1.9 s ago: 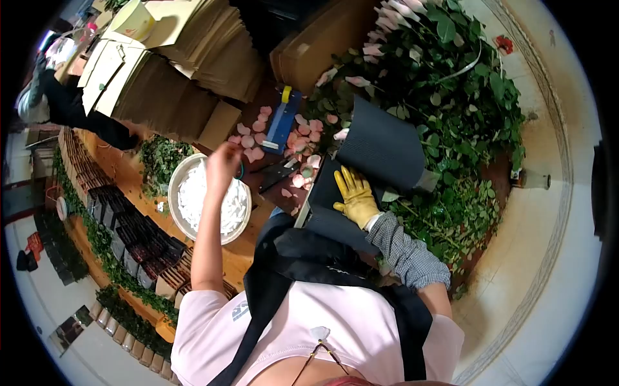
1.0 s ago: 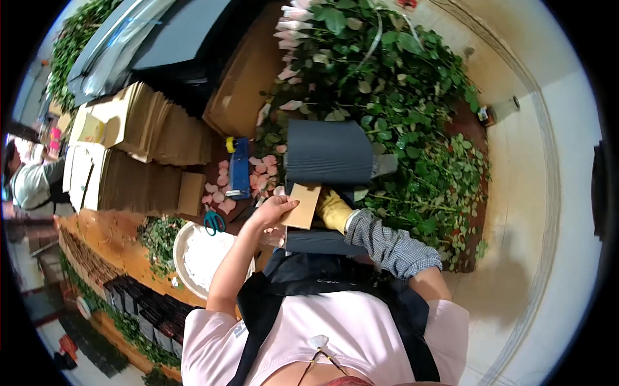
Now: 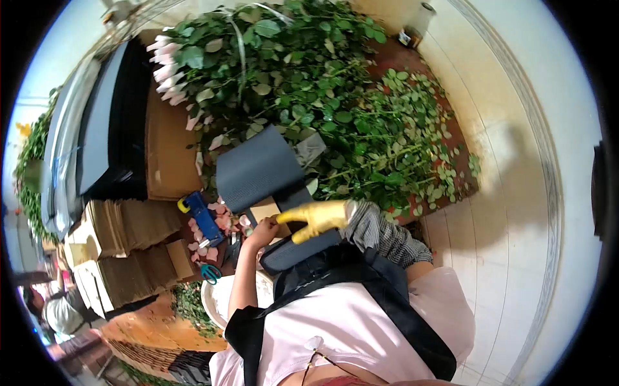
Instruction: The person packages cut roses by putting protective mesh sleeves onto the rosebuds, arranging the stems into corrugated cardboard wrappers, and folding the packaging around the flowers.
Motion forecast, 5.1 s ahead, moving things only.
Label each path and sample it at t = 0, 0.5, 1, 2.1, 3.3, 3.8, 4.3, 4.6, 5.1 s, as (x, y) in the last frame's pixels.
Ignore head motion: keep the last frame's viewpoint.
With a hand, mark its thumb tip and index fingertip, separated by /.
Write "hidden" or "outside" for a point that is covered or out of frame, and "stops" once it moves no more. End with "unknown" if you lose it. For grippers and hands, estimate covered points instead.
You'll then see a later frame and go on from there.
long-stemmed pink rose: hidden hidden hidden hidden hidden hidden (321, 90) (375, 104) (343, 196)
white mesh bud sleeve: hidden hidden hidden hidden hidden hidden hidden (283, 118) (266, 210)
right hand: (296, 239)/(281, 222) (273, 199)/(267, 188) (289, 99)/(274, 90) (358, 192)/(346, 180) (345, 208)/(337, 199) (331, 143)/(327, 135) (338, 83)/(337, 85) (426, 96)/(424, 90) (394, 185)/(392, 182)

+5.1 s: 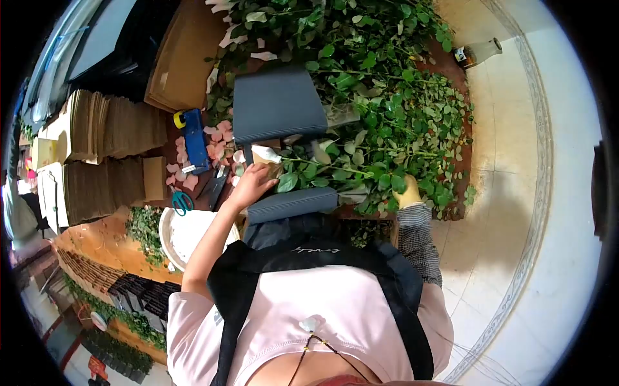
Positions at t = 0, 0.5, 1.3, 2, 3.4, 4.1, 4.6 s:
long-stemmed pink rose: (348, 169) (351, 175) (357, 181) (347, 168) (347, 168) (347, 168) hidden
long-stemmed pink rose: hidden hidden hidden hidden hidden (325, 5) (341, 100)
white mesh bud sleeve: (266, 153) (262, 161) (273, 186) (269, 165) hidden hidden hidden
white mesh bud sleeve: hidden hidden hidden hidden hidden outside (266, 73)
left hand: (273, 182)/(269, 171) (267, 176)/(267, 165) (273, 183)/(271, 171) (271, 184)/(273, 171) (273, 183)/(270, 155) (276, 185)/(272, 157) (274, 182)/(266, 153)
right hand: (400, 180)/(399, 176) (416, 183)/(412, 174) (398, 184)/(397, 181) (356, 187)/(351, 167) (346, 74)/(344, 74) (323, 14)/(322, 9) (398, 123)/(393, 110)

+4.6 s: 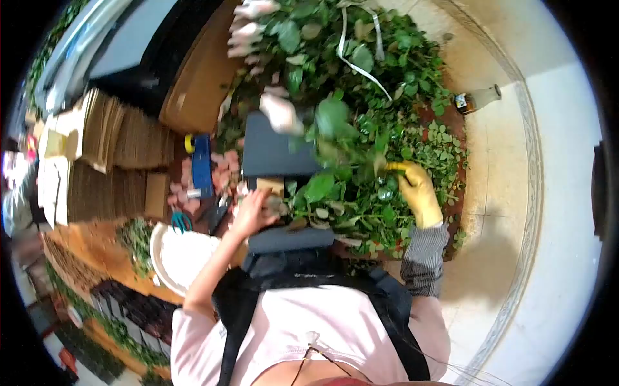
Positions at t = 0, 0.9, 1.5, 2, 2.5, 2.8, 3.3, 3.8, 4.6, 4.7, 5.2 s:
long-stemmed pink rose: (348, 150) (336, 205) (330, 201) (330, 201) (330, 201) (330, 201) (330, 201) (330, 201) hidden hidden hidden
bunch of mesh-sleeved roses: (343, 48) (343, 48) (348, 54) (330, 129) (324, 125) stops
white tie strap: (343, 48) (343, 48) (338, 31) (302, 121) (298, 122) (324, 122) (375, 124) (440, 132) (397, 242) (405, 274) hidden
long-stemmed pink rose: hidden hidden hidden hidden hidden hidden hidden (404, 93) (314, 154) stops
white mesh bud sleeve: (280, 114) hidden hidden hidden hidden hidden hidden hidden (269, 191) (269, 191) hidden
left hand: (275, 217)/(270, 189) (266, 213)/(278, 195) (269, 216)/(274, 190) (268, 216)/(274, 190) (270, 214)/(276, 189) (269, 215)/(275, 190) (270, 214)/(273, 190) (270, 215)/(273, 190) (255, 170)/(250, 166) (246, 167)/(241, 169) (272, 208)/(270, 195)
right hand: (397, 174)/(394, 162) (364, 211)/(362, 196) (362, 41)/(362, 38) (337, 133)/(341, 132) (319, 119)/(320, 121) (395, 74)/(391, 69) (320, 93)/(329, 82) (483, 138)/(467, 127) (451, 296)/(451, 291) (435, 329)/(434, 327) (419, 185)/(429, 172)

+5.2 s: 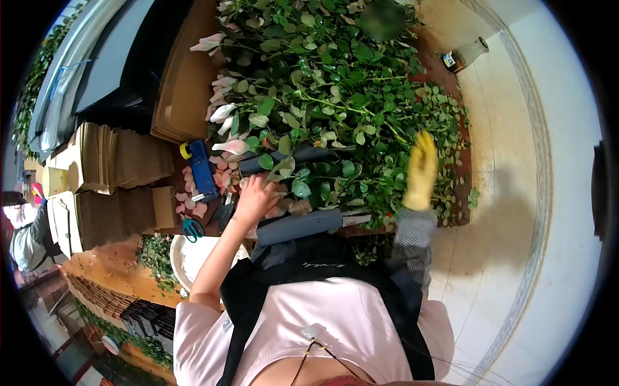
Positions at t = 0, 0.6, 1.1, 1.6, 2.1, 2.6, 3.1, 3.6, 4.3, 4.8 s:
long-stemmed pink rose: (343, 106) (325, 54) (354, 9) (351, 39) stops
long-stemmed pink rose: hidden hidden hidden (316, 56) (328, 71) (328, 71) (325, 73) (335, 44) (335, 177) (335, 175)
white mesh bud sleeve: hidden hidden hidden (235, 18) (255, 36) (255, 36) (246, 36) (240, 36) (255, 176) hidden
right hand: (417, 147)/(426, 133) (359, 79)/(355, 64) (400, 5)/outside (316, 66)/(318, 56) (308, 111)/(303, 103) (325, 94)/(319, 88) (326, 75)/(321, 69) (379, 63)/(382, 43) (372, 183)/(365, 177) (372, 149)/(370, 134)

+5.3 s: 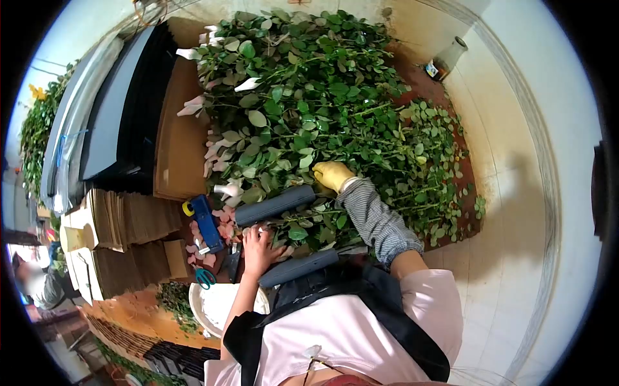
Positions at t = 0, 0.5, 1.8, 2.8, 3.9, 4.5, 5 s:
long-stemmed pink rose: (324, 75) (317, 70) (333, 201) (310, 208) (310, 208) (311, 205) (316, 206)
white mesh bud sleeve: hidden hidden hidden (251, 266) (260, 277) (256, 278) (227, 293)
left hand: (282, 248)/(269, 230) (281, 248)/(268, 231) (275, 244)/(267, 229) (247, 256)/(249, 262) (254, 238)/(256, 239) (240, 235)/(243, 239) (256, 223)/(254, 229)
right hand: (314, 173)/(316, 168) (321, 62)/(315, 56) (336, 212)/(333, 204) (279, 255)/(277, 250) (288, 227)/(291, 226) (284, 222)/(289, 211) (286, 223)/(288, 211)

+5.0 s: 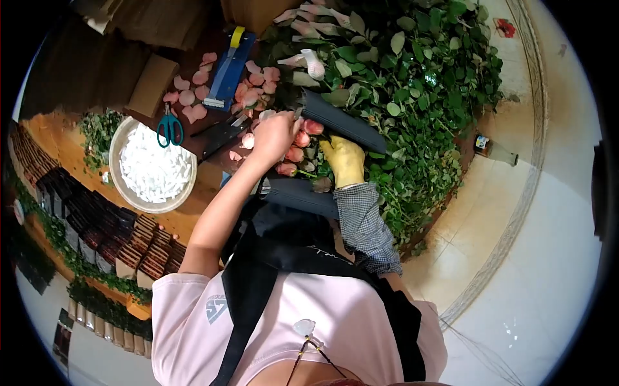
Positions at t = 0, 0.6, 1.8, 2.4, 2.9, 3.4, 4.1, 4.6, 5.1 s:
long-stemmed pink rose: (356, 152) (356, 151) (373, 166) (360, 176) (361, 172) (340, 157) (357, 163) stops
long-stemmed pink rose: hidden hidden hidden hidden hidden (427, 106) (427, 106) (417, 99) (413, 112)
white mesh bud sleeve: (195, 171) (145, 161) hidden hidden hidden hidden hidden hidden hidden
white mesh bud sleeve: (293, 116) (153, 152) hidden hidden hidden hidden hidden hidden hidden
left hand: (302, 120)/(289, 123) (133, 163)/(112, 166) (328, 161)/(321, 144) (330, 141)/(318, 137) (318, 135)/(317, 145) (201, 177)/(192, 177) (196, 169)/(197, 166) (221, 183)/(210, 171) (269, 176)/(264, 150)
right hand: (321, 143)/(328, 132) (321, 143)/(330, 141) (332, 159)/(334, 155) (331, 151)/(337, 154) (340, 145)/(340, 151) (310, 139)/(311, 126) (426, 118)/(431, 111) (426, 124)/(432, 113) (456, 181)/(461, 165)

